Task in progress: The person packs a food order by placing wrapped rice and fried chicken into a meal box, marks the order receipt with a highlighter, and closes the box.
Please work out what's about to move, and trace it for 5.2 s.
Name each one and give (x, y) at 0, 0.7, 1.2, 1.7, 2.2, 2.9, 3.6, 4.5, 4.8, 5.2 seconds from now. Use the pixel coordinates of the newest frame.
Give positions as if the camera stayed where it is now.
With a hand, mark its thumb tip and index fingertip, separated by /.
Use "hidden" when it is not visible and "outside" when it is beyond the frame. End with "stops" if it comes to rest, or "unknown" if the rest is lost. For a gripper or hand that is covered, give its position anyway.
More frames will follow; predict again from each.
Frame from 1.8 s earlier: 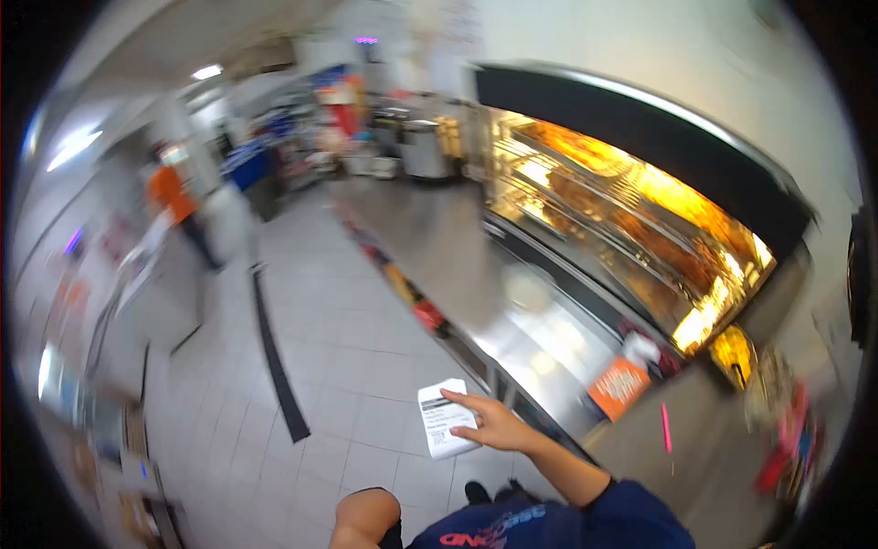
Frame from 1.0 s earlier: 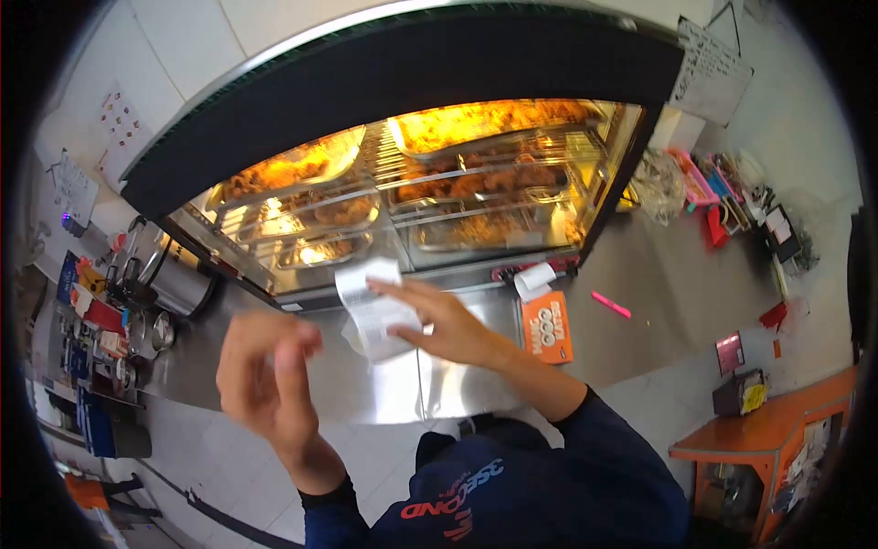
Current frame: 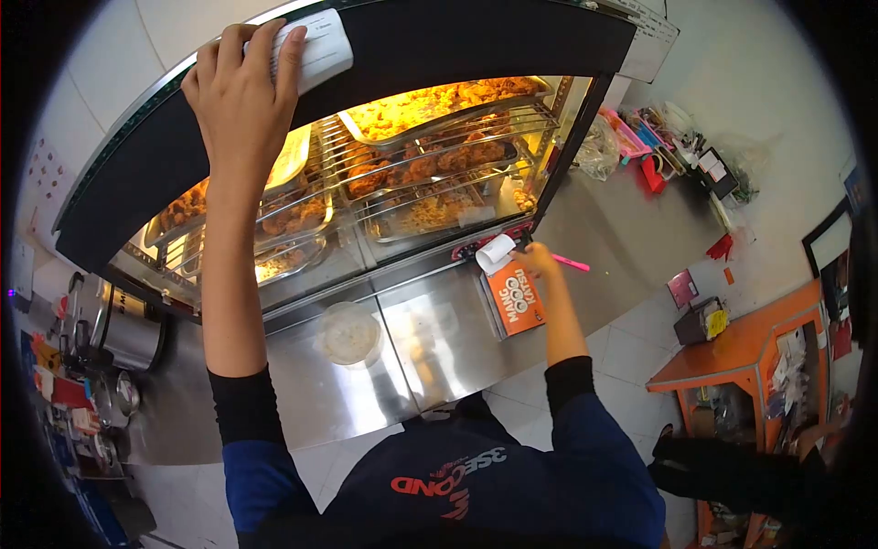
white order receipt: (316, 49) (296, 54) (296, 54) (296, 54) (296, 54) (296, 54) (296, 54) (144, 137) (123, 159) (130, 157)
white order receipt: (495, 253) (533, 275) (532, 267) (545, 286) (626, 226) (612, 225) stops
orange Mang Katsu box: (514, 298) (516, 295) (516, 287) (541, 300) (622, 235) (611, 234) stops
left hand: (292, 40)/(273, 25) (501, 310)/(495, 283) (513, 344)/(523, 321) (467, 364)/(468, 359) (449, 349)/(452, 345) (447, 347)/(449, 344) (445, 347)/(449, 342) (450, 385)/(457, 394) (394, 443)/(403, 449) (340, 518)/(352, 519)
right hand: (511, 251)/(521, 253) (536, 310)/(543, 316) (514, 309)/(529, 291) (545, 329)/(551, 293) (608, 244)/(631, 236) (586, 244)/(608, 234) (378, 1)/outside (157, 99)/(154, 94) (131, 124)/(129, 117) (136, 122)/(131, 116)

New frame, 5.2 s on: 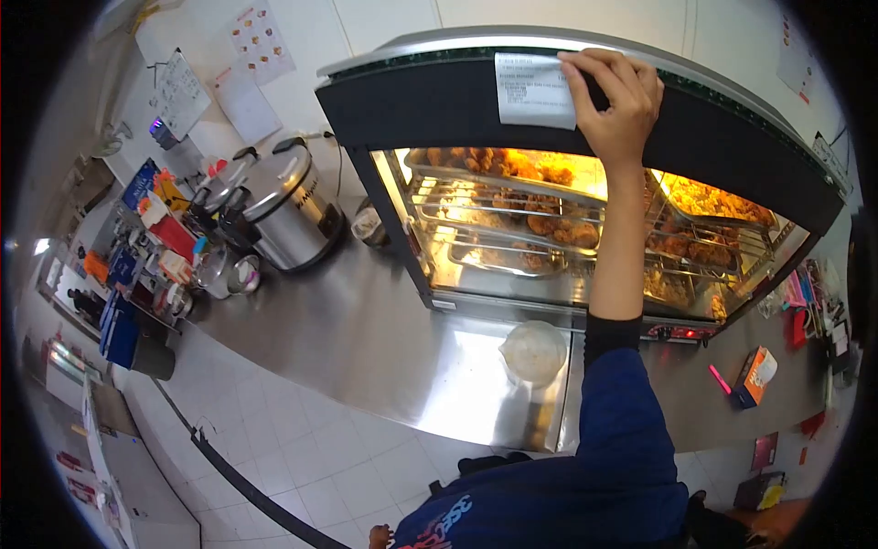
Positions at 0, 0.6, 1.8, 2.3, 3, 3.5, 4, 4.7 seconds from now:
white cardboard meal box: hidden hidden (205, 170) (205, 170) (220, 165) (218, 160) (179, 161) (213, 319)
left hand: (386, 515)/(395, 522) (381, 483)/(387, 490) (247, 466)/(254, 471) (193, 370)/(198, 372) (194, 317)/(197, 320) (189, 335)/(191, 339) (158, 335)/(160, 339) (176, 213)/(177, 201)
right hand: (567, 69)/(568, 60) (569, 70)/(564, 57) (138, 245)/(132, 241) (168, 194)/(168, 189) (216, 155)/(206, 146) (208, 155)/(206, 152) (170, 148)/(166, 144) (190, 278)/(194, 279)

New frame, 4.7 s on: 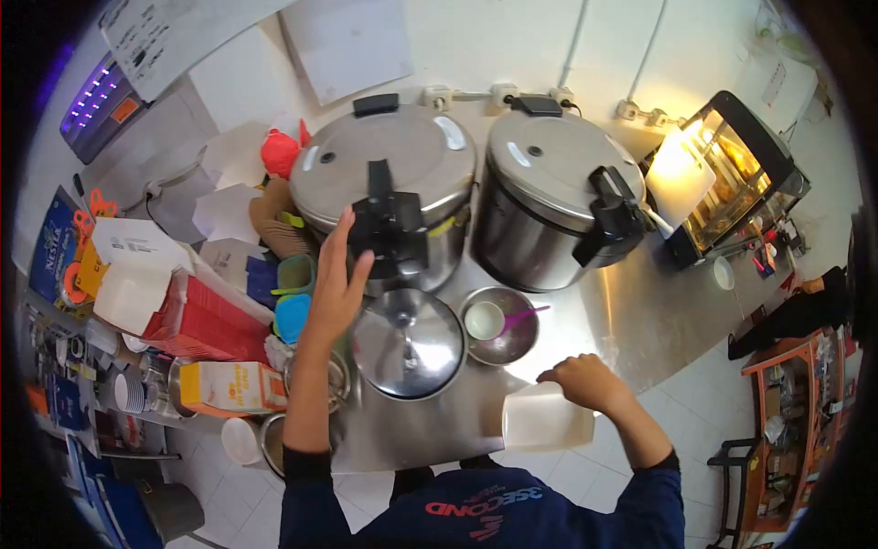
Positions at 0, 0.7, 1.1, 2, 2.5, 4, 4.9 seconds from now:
white cardboard meal box: (546, 419) (539, 380) (539, 380) (539, 380) (580, 376) (711, 296) (711, 296)
steel rice cooker lid with black handle: (383, 167) (379, 120) (378, 90) (354, 183) (398, 155) stops
paper-wrapped rice ball: hidden hidden hidden (524, 384) (580, 393) (695, 304) (695, 304)
left hand: (369, 253)/(350, 213) (390, 67)/(360, 41) (368, 15)/(350, 7) (422, 198)/(391, 172) (577, 410)/(574, 378) (622, 217)/(618, 215) (772, 268)/(774, 267)
right hand: (560, 382)/(544, 381) (497, 231)/(484, 214) (373, 226)/(347, 210) (520, 393)/(525, 366) (619, 388)/(618, 385) (741, 292)/(739, 292) (777, 251)/(759, 245)

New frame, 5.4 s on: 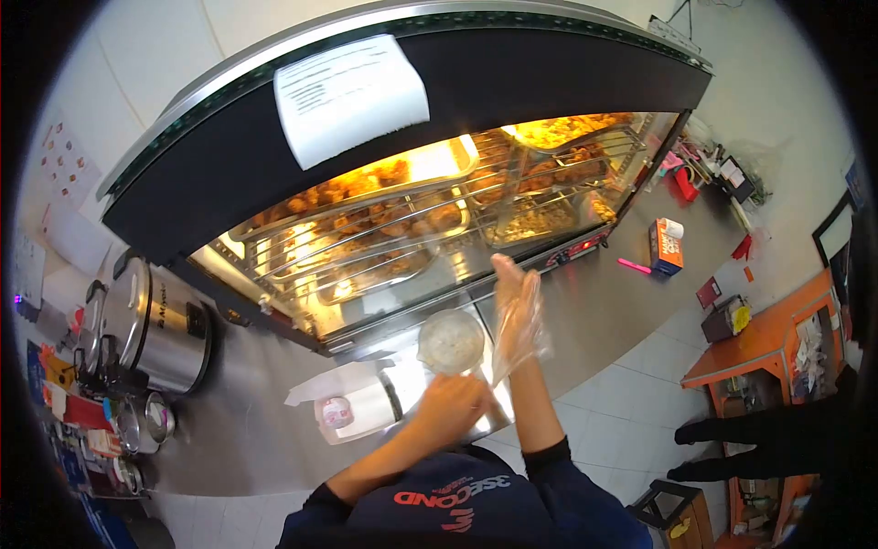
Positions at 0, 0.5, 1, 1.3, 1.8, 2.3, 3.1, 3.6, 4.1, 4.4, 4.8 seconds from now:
white order receipt: (351, 99) (351, 99) (351, 99) (340, 108) (240, 356) (246, 402) (259, 433) (265, 435) (275, 441) (276, 440) (276, 433)
sliding glass door of food warmer: (357, 247) (357, 247) (357, 247) (357, 247) (348, 254) (489, 227) stops
fried chicken drumstick: hidden hidden hidden hidden hidden hidden hidden hidden (390, 216) (353, 261) (352, 326)
left hand: (483, 400)/(475, 401) (303, 420)/(288, 421) (246, 194)/(195, 157) (334, 114)/(317, 59) (266, 388)/(203, 339) (269, 426)/(218, 392) (275, 451)/(234, 425) (280, 452)/(241, 426) (288, 456)/(251, 433) (288, 454)/(252, 431) (289, 445)/(253, 424)
right hand: (523, 278)/(516, 253) (636, 169)/(640, 170) (654, 173)/(663, 168) (336, 315)/(336, 308) (282, 328)/(267, 315) (402, 266)/(402, 255) (302, 239)/(302, 215) (349, 230)/(332, 210) (354, 201)/(356, 189) (344, 249)/(342, 246) (372, 315)/(343, 318)

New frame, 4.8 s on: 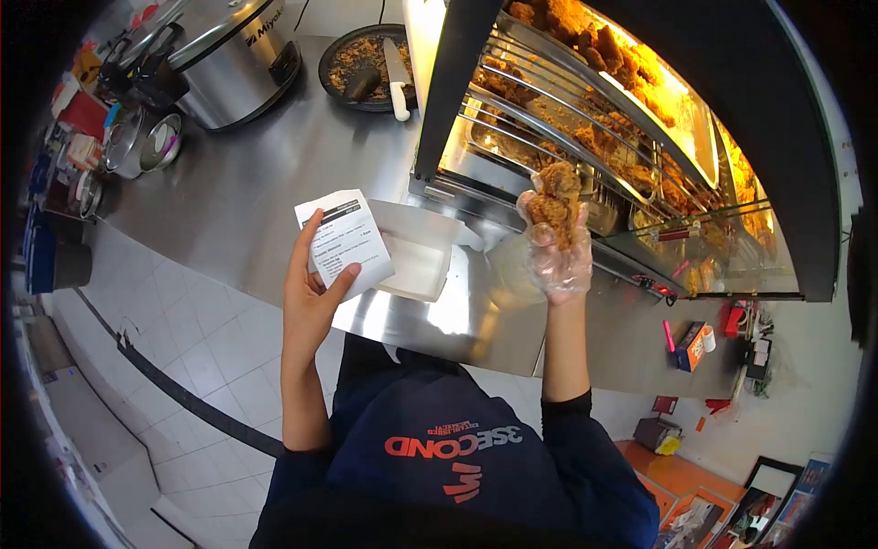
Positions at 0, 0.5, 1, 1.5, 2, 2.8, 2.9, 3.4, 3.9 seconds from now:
white order receipt: (344, 243) (307, 212) (275, 222) (276, 250) (304, 240) (322, 232) (325, 232) (325, 235) (323, 249)
fried chicken drumstick: (554, 203) (513, 230) (580, 136) hidden hidden hidden hidden hidden hidden
fried chicken piece: hidden hidden hidden hidden (633, 165) (587, 183) (610, 167) hidden hidden
left hand: (357, 269)/(324, 213) (315, 236)/(293, 181) (284, 244)/(261, 196) (286, 268)/(258, 228) (314, 258)/(292, 214) (331, 249)/(312, 203) (333, 251)/(315, 204) (333, 253)/(312, 208) (331, 263)/(310, 224)
right hand: (590, 214)/(549, 187) (530, 240)/(516, 214) (577, 124)/(579, 114) (642, 110)/(647, 110) (655, 159)/(652, 150) (580, 195)/(597, 173) (600, 162)/(620, 157) (564, 125)/(595, 132) (641, 150)/(647, 165)

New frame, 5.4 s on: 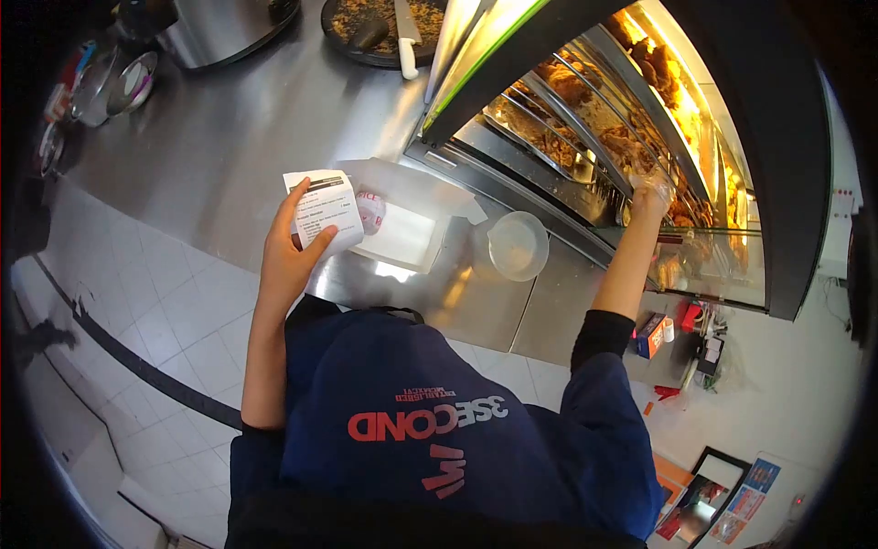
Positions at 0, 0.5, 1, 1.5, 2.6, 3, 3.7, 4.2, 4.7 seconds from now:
white order receipt: (324, 211) (337, 200) (305, 180) (310, 194) (319, 202) stops
fried chicken piece: (637, 159) (628, 250) (425, 246) (388, 208) stops
fried chicken piece: hidden hidden hidden hidden hidden hidden hidden (625, 137) (612, 155)
left hand: (331, 229)/(312, 182) (342, 216)/(331, 167) (308, 195)/(303, 149) (313, 208)/(305, 168) (325, 212)/(306, 179) stops
right hand: (655, 159)/(655, 163) (646, 280)/(627, 239) (414, 241)/(433, 234) (624, 194)/(645, 189) (638, 147)/(650, 142) (641, 161)/(652, 177) (623, 133)/(632, 131) (620, 156)/(634, 144) (613, 172)/(628, 165)

